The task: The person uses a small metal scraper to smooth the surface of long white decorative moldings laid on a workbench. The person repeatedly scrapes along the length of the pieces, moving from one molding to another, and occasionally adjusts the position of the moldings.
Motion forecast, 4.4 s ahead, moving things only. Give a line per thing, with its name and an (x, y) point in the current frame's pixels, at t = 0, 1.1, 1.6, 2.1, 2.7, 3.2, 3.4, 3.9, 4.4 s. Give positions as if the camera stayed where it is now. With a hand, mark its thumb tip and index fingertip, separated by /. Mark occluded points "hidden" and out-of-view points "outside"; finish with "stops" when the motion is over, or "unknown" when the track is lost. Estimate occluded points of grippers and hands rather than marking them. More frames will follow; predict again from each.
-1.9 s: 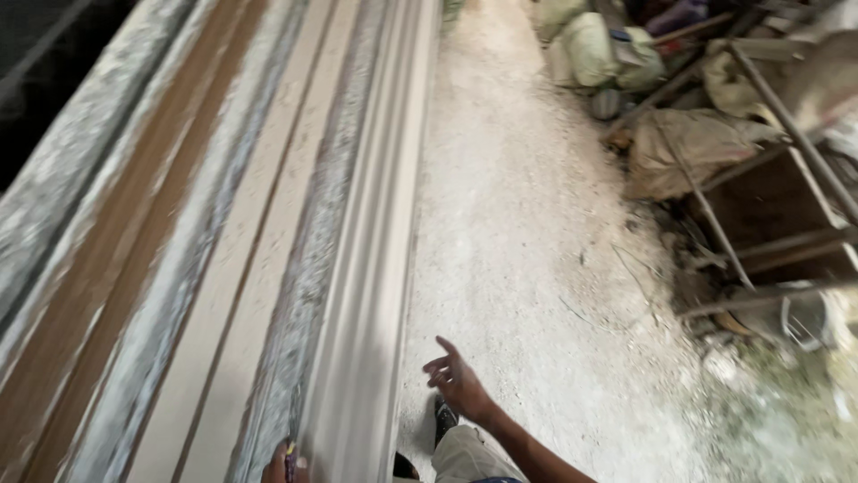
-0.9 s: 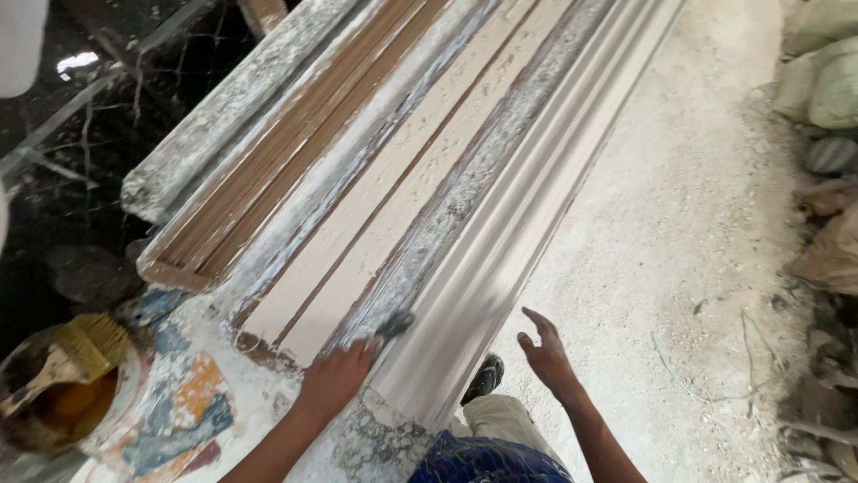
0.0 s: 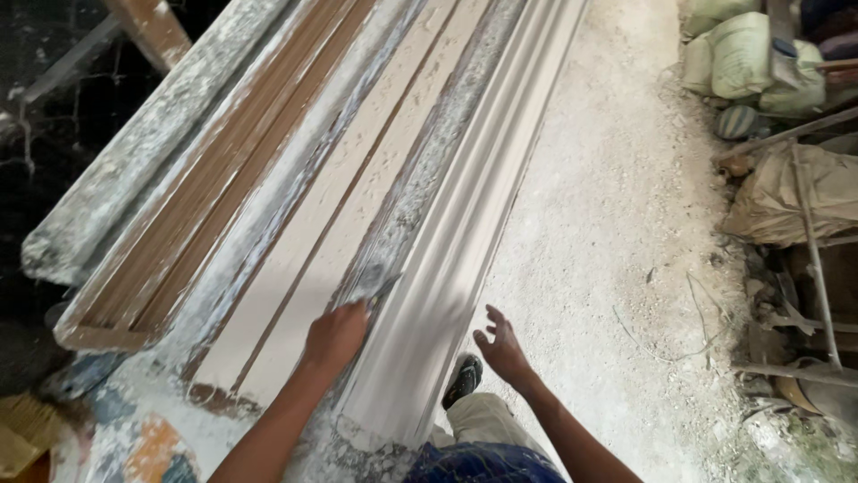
small metal scraper: (377, 295) (374, 308) (376, 290) (373, 312) (384, 316) (416, 261) (397, 289) (467, 181) (379, 336)
left hand: (361, 315)/(359, 316) (339, 333)/(353, 313) (349, 306)/(361, 291) (355, 329)/(356, 311) (353, 345)/(366, 323) (391, 275)/(400, 259) (387, 313)/(385, 295) (458, 196)/(457, 195) (366, 361)/(362, 339)
right hand: (475, 333)/(488, 309) (502, 325)/(515, 306) (507, 327)/(519, 309) (537, 321)/(547, 304) (551, 300)/(555, 283) (557, 250)/(554, 235) (568, 238)/(568, 225) (583, 209)/(583, 196) (589, 241)/(588, 231)

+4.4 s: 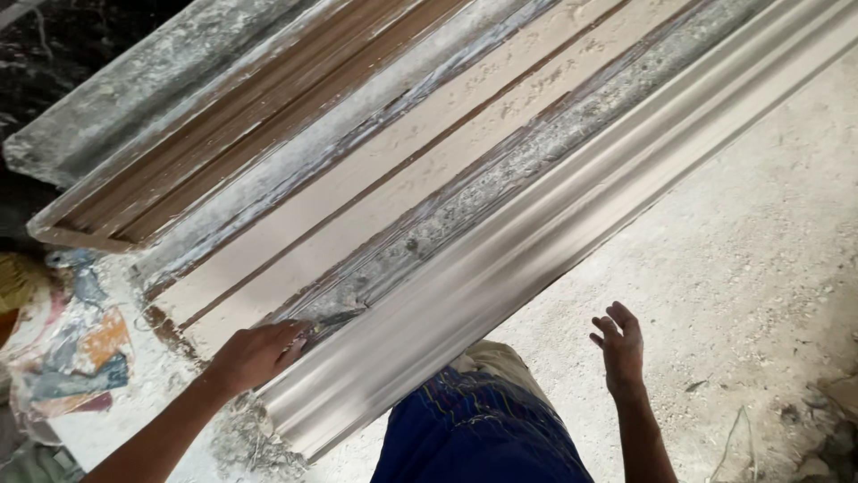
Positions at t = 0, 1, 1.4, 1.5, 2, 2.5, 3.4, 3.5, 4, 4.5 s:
small metal scraper: (326, 323) (486, 214) (495, 192) (470, 207) (571, 106) (488, 174) (541, 143) (539, 146) (630, 103) (519, 177)
left hand: (301, 344)/(309, 320) (464, 228)/(458, 228) (473, 208)/(474, 204) (455, 222)/(464, 205) (553, 118)/(552, 109) (447, 188)/(472, 171) (526, 136)/(513, 135) (524, 138)/(509, 142) (605, 112)/(597, 116) (475, 189)/(501, 177)
right hand: (604, 320)/(614, 306) (598, 281)/(610, 262) (641, 253)/(653, 236) (669, 247)/(676, 235) (717, 172)/(718, 160) (700, 194)/(696, 187) (760, 174)/(757, 167) (743, 156)/(741, 148) (715, 159)/(717, 142) (744, 180)/(741, 174)

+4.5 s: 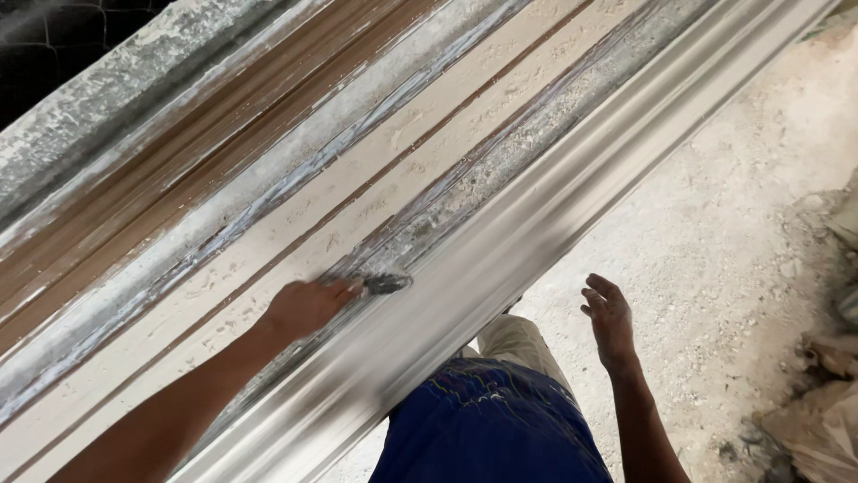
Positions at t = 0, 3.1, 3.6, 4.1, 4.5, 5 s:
small metal scraper: (377, 284) (445, 189) (444, 185) (449, 186) (440, 200) (440, 220)
left hand: (327, 302)/(357, 285) (450, 203)/(436, 202) (444, 202)/(431, 204) (448, 204)/(435, 204) (435, 223)/(432, 202) (419, 244)/(428, 220)

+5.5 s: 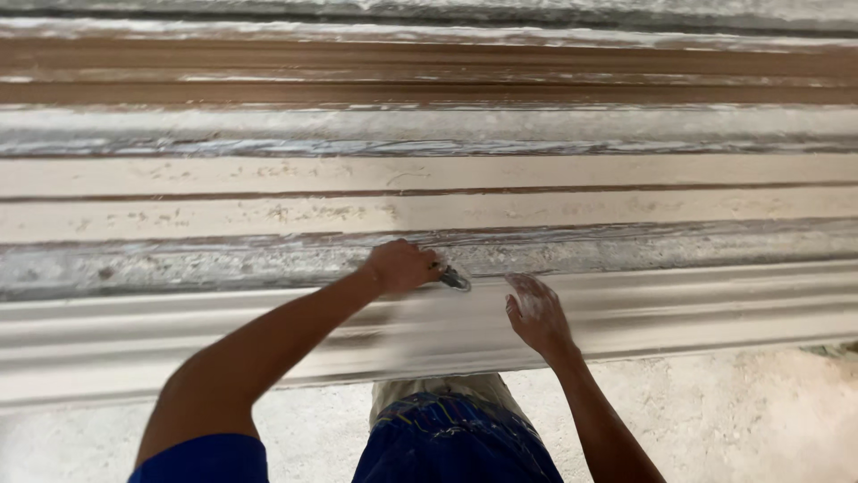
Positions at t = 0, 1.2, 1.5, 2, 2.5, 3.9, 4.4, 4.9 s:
small metal scraper: (449, 275) (400, 275) (411, 273) (362, 268) (373, 263) (525, 272) (456, 270) (521, 269)
left hand: (421, 279)/(435, 274) (367, 270)/(395, 264) (375, 269)/(404, 260) (334, 262)/(361, 257) (348, 267)/(374, 255) (503, 277)/(508, 270) (428, 272)/(459, 266) (501, 279)/(506, 270)
right hand: (510, 297)/(510, 276) (596, 351)/(593, 338) (591, 341)/(590, 327) (576, 331)/(574, 318) (583, 340)/(582, 330) (698, 362)/(694, 351) (722, 363)/(715, 354) (703, 337)/(696, 322)

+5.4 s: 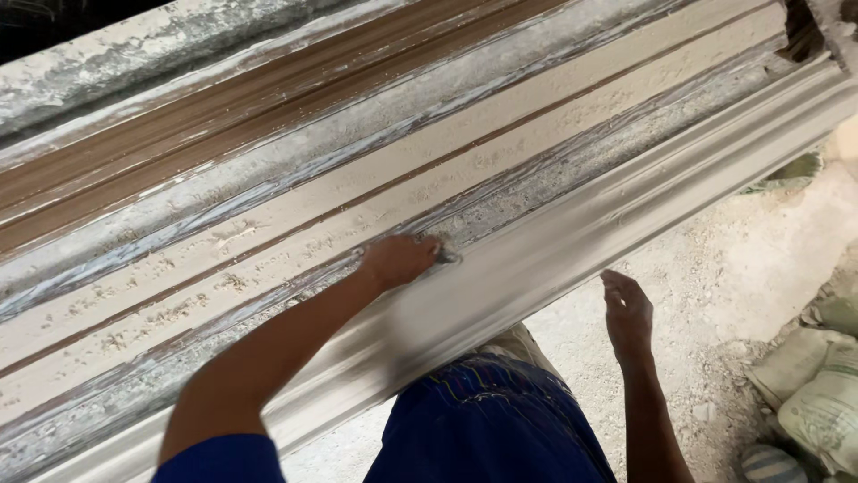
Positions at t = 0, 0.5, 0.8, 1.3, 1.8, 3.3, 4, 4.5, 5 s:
small metal scraper: (444, 254) (413, 271) (461, 248) (450, 240) (391, 277) (682, 130) (715, 113) (727, 115) (721, 99)
left hand: (428, 258)/(426, 246) (396, 279)/(407, 266) (444, 258)/(447, 250) (433, 243)/(434, 239) (372, 286)/(391, 268) (671, 126)/(667, 123) (699, 112)/(696, 109) (712, 109)/(705, 109) (718, 102)/(710, 99)
right hand: (612, 286)/(607, 272) (647, 333)/(644, 320) (626, 315)/(622, 301) (596, 340)/(595, 326) (599, 351)/(597, 340) (742, 238)/(729, 236) (775, 221)/(760, 219) (803, 207)/(788, 205) (799, 217)/(785, 215)

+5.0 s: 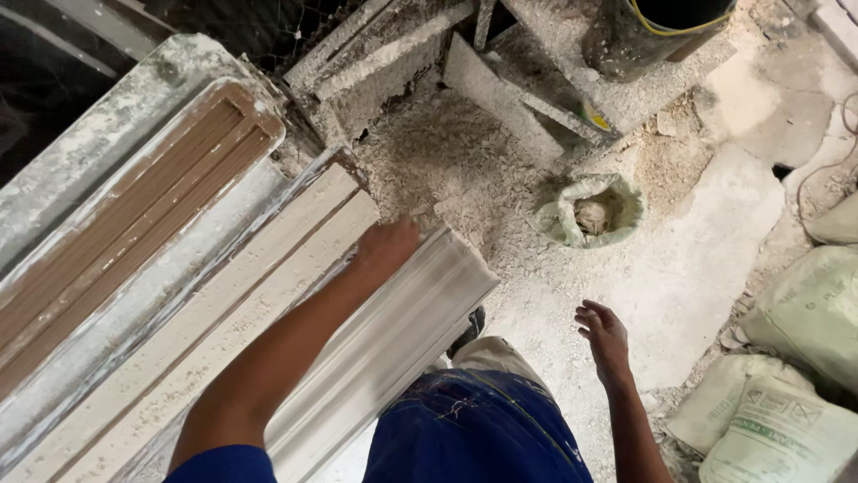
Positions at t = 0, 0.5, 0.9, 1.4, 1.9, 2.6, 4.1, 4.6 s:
small metal scraper: (422, 225) (367, 159) (360, 157) (325, 152) (316, 175) (354, 138) (565, 267) (578, 286)
left hand: (418, 232)/(410, 230) (362, 176)/(359, 170) (356, 163)/(357, 169) (317, 174)/(314, 170) (307, 196)/(307, 191) (327, 151)/(326, 158) (393, 316)/(380, 295) (407, 325)/(383, 305)
right hand: (590, 312)/(585, 303) (572, 311)/(567, 302) (570, 313)/(566, 303) (568, 316)/(564, 308) (590, 321)/(587, 313) (602, 321)/(598, 312) (565, 308)/(565, 286) (584, 330)/(586, 303)

